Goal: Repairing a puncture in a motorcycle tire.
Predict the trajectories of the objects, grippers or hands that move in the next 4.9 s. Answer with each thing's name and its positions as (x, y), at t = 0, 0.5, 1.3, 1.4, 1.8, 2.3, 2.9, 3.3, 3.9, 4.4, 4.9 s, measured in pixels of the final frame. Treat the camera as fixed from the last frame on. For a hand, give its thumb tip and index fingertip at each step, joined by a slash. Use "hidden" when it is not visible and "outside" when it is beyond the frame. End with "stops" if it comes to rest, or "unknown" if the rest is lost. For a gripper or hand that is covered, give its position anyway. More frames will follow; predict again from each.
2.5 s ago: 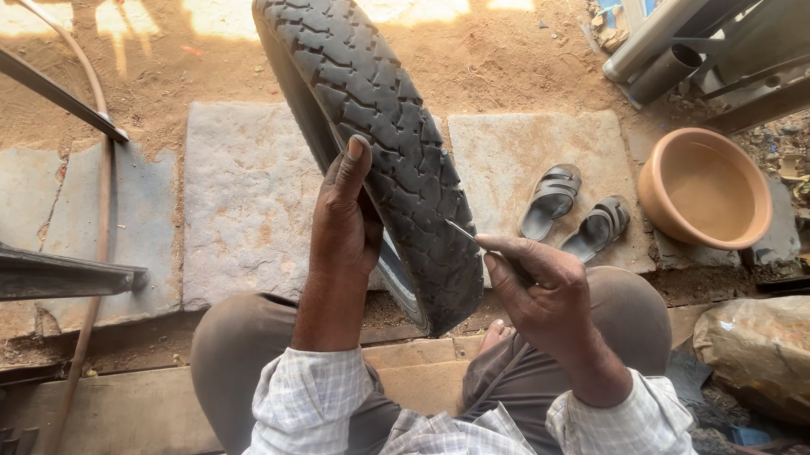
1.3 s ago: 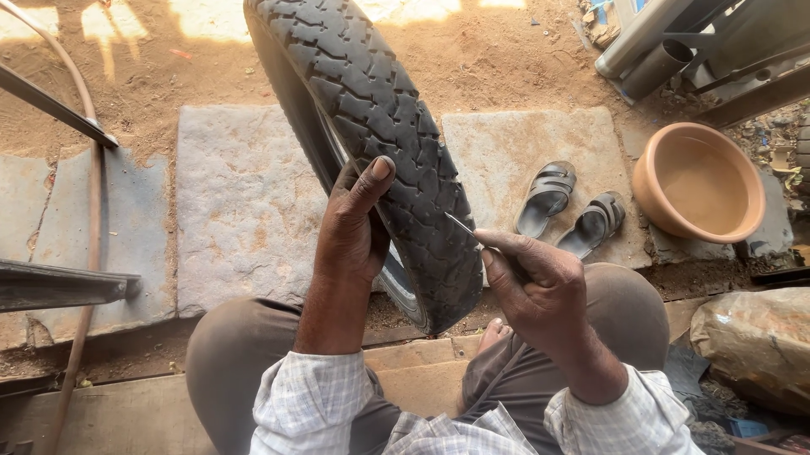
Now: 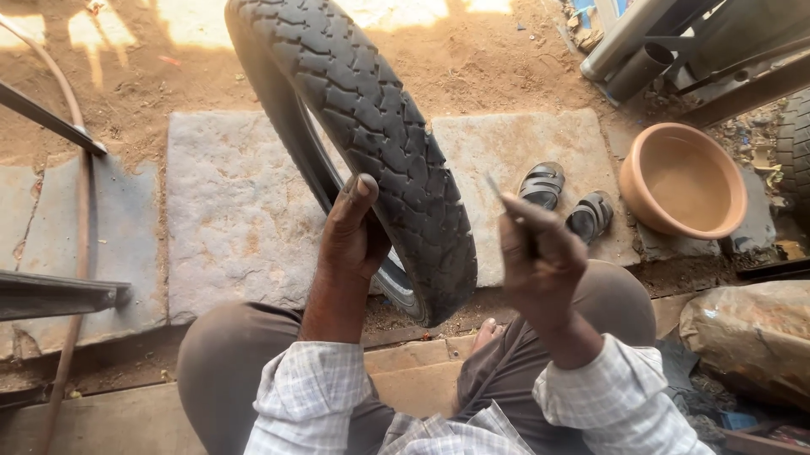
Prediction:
black motorcycle tire: (370, 139) (357, 143) (356, 137) (365, 148) (350, 186) (343, 156) (347, 163) (343, 162) (370, 165) (364, 209) (377, 192)
thin metal pick tool: (497, 192) (462, 212) (471, 208) (475, 203) (467, 219) (438, 232) (426, 242) (441, 227) (458, 228) (469, 280) (449, 283)
left hand: (361, 180)/(398, 154) (335, 172)/(364, 136) (365, 161)/(383, 157) (347, 156)/(379, 144) (268, 120)/(321, 95) (290, 117)/(330, 99) (292, 115)/(338, 101) (280, 117)/(336, 99) (318, 129)/(368, 108) (280, 114)/(345, 88) (293, 114)/(355, 106)
right hand: (505, 221)/(502, 210) (479, 233)/(473, 216) (482, 230)/(479, 209) (487, 230)/(485, 208) (482, 242)/(479, 218) (458, 252)/(449, 230) (446, 260)/(435, 245) (458, 250)/(447, 231) (479, 246)/(461, 232) (502, 293)/(485, 280) (475, 294)/(461, 282)

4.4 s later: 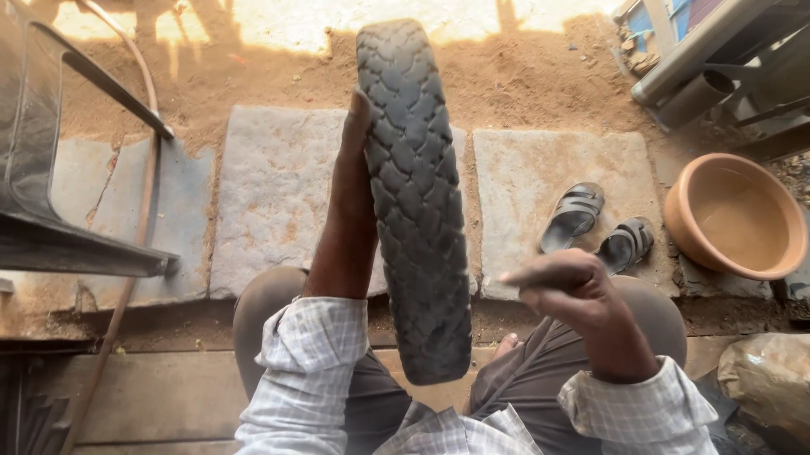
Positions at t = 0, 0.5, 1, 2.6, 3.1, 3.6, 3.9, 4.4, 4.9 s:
black motorcycle tire: (415, 196) (428, 185) (423, 153) hidden hidden (425, 129) (409, 117) (441, 133) (450, 141)
thin metal pick tool: (506, 279) (485, 281) (538, 193) (570, 116) (531, 121) (521, 172) (504, 175) (512, 146) (528, 122)
left hand: (357, 99)/(411, 86) (365, 103)/(416, 105) (397, 113)/(377, 81) unknown
right hand: (538, 296)/(522, 281) (509, 295)/(497, 281) (550, 220)/(546, 209) (577, 132)/(567, 124) (539, 140)/(539, 138) (518, 168)/(519, 163) (512, 182)/(515, 181) (511, 148)/(561, 104) (523, 129)/(573, 87)

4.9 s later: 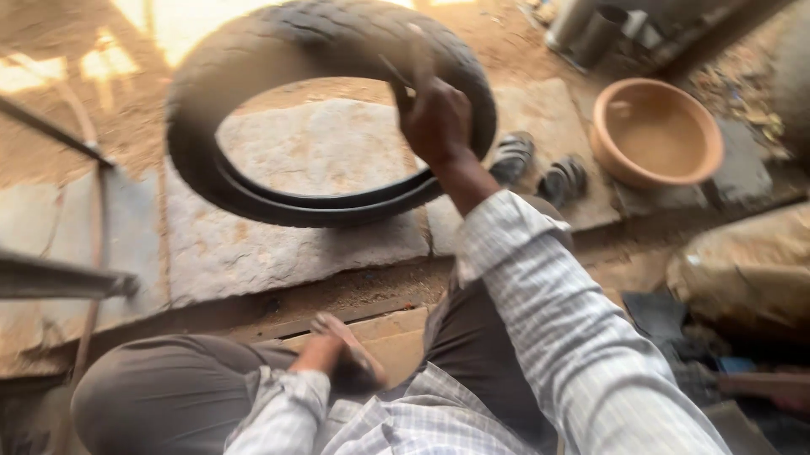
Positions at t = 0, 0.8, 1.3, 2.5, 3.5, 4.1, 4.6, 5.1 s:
black motorcycle tire: (332, 101) (249, 107) (285, 96) (379, 215) (385, 183) (385, 190) (303, 56) (280, 40)
thin metal pick tool: (396, 72) hidden hidden hidden hidden hidden (397, 218) (386, 199)
left hand: (382, 292)/(376, 258) (439, 267)/(430, 286) (370, 200)/(359, 219) (276, 204)/(261, 219) (286, 213)/(291, 222) (170, 118)/(182, 109) (175, 8)/(179, 49) (196, 20)/(187, 66)
right hand: (394, 79)/(424, 32) (347, 90)/(341, 44) (392, 51)/(394, 32) (387, 172)/(406, 170) (361, 183)/(373, 178) (353, 186)/(354, 181) (407, 214)/(406, 216) (305, 83)/(283, 72)

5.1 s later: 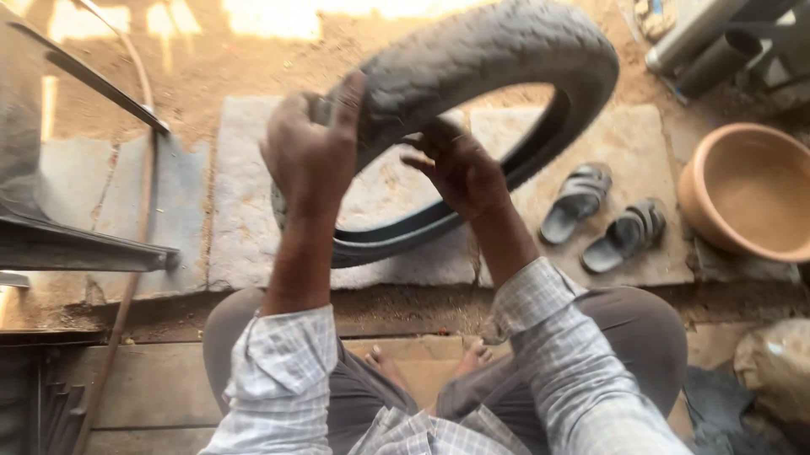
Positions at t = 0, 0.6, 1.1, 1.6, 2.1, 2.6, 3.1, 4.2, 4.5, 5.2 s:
black motorcycle tire: (443, 107) (447, 119) (433, 123) (451, 126) (462, 139) (470, 132) (461, 130) (472, 138) (474, 130) (465, 134)
thin metal pick tool: (484, 253) (505, 242) stops
left hand: (356, 82)/(326, 125) (370, 95)/(338, 119) (360, 96)/(329, 124) (315, 170)/(265, 143) (356, 211)/(313, 170) (374, 188)/(327, 149) (356, 187)/(323, 153) (377, 247)/(315, 180) (378, 243)/(322, 177) (371, 241)/(317, 179)
right hand: (452, 150)/(420, 127) (316, 248)/(302, 231) (537, 119)/(464, 73) (386, 164)/(353, 142) (520, 135)/(447, 97) (333, 280)/(322, 260) (546, 123)/(482, 104) (530, 150)/(466, 128) (353, 283)/(342, 258) (583, 133)/(531, 108)

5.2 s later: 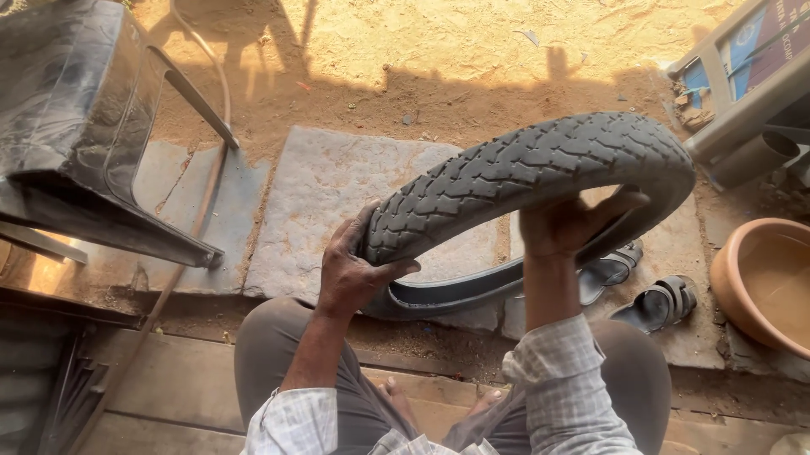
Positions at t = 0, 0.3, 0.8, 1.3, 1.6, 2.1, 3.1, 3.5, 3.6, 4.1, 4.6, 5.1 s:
black motorcycle tire: (521, 187) (517, 185) (511, 201) (520, 187) (523, 194) (526, 195) (520, 188) (508, 177) (499, 176) (521, 189) (530, 195) (523, 189)
left hand: (419, 268)/(381, 204) (422, 261)/(378, 200) (435, 289)/(366, 196) (420, 271)/(376, 199) (412, 276)/(379, 204) (418, 275)/(380, 202) (415, 263)/(378, 195) (412, 256)/(354, 191) (407, 269)/(336, 199) (412, 266)/(367, 205) (417, 278)/(374, 209) (405, 270)/(371, 201)
right hand: (633, 205)/(587, 174) (426, 245)/(382, 231) (594, 186)/(553, 150) (429, 236)/(385, 228) (376, 322)/(357, 299) (560, 219)/(493, 173) (496, 207)/(452, 193) (400, 250)/(386, 227) (446, 218)/(434, 190) (502, 221)/(451, 193) (372, 319)/(360, 297) (399, 282)/(374, 255)

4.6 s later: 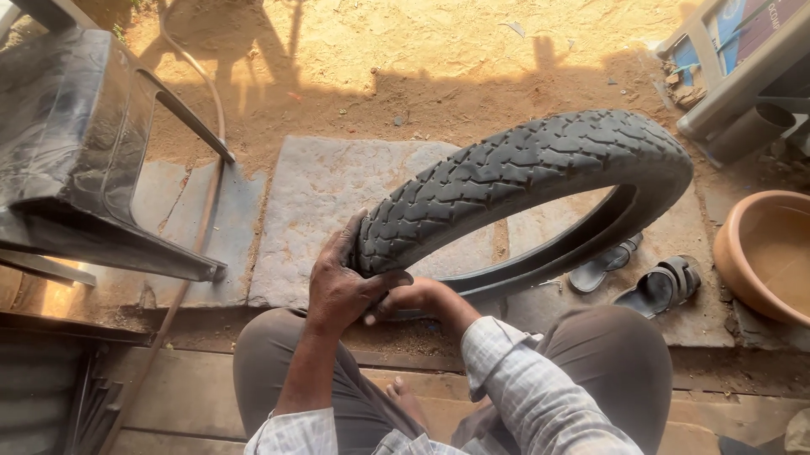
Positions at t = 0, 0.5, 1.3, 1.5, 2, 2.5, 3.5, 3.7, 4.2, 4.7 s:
black motorcycle tire: (519, 187) (508, 182) (516, 187) (516, 188) (507, 183) (507, 181) (512, 184) (505, 187) (502, 209) (501, 198)
left hand: (409, 280)/(362, 214) (397, 273)/(357, 207) (400, 276)/(361, 211) (400, 275)/(364, 211) (398, 271)/(360, 207) (390, 273)/(355, 213) (402, 272)/(359, 211) (398, 279)/(358, 215) (397, 281)/(366, 217) (392, 266)/(362, 213)
right hand: (372, 324)/(359, 302) (394, 285)/(368, 260) (376, 315)/(354, 288) (375, 311)/(356, 288) (370, 303)/(354, 277) (368, 305)/(352, 278) (413, 230)/(372, 233) (387, 275)/(378, 287) (400, 250)/(381, 252) (424, 258)/(389, 244)

